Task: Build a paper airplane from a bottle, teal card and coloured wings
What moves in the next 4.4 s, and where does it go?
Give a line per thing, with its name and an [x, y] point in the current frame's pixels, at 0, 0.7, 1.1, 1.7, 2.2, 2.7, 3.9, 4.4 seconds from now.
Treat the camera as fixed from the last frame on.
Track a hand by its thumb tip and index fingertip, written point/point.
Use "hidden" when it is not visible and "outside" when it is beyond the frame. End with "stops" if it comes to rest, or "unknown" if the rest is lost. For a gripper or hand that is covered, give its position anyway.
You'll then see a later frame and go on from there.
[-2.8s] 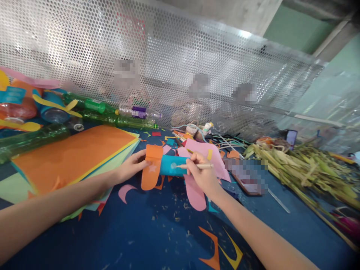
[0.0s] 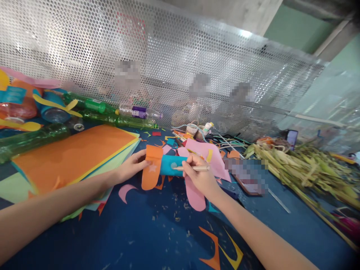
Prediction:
beige marker pen: [192, 169] [191, 169] [214, 157] [210, 161] [197, 168] [195, 169] [198, 169] [198, 172]
left hand: [154, 160]/[158, 153] [153, 160]/[158, 153] [154, 170]/[155, 152] [150, 161]/[151, 145] [148, 156]/[152, 147] [149, 157]/[153, 147] [147, 157]/[152, 147] [147, 159]/[153, 148]
right hand: [183, 162]/[188, 169] [183, 161]/[189, 169] [210, 145]/[205, 155] [202, 150]/[200, 160] [187, 159]/[193, 167] [185, 160]/[191, 168] [189, 159]/[195, 168] [190, 162]/[196, 171]

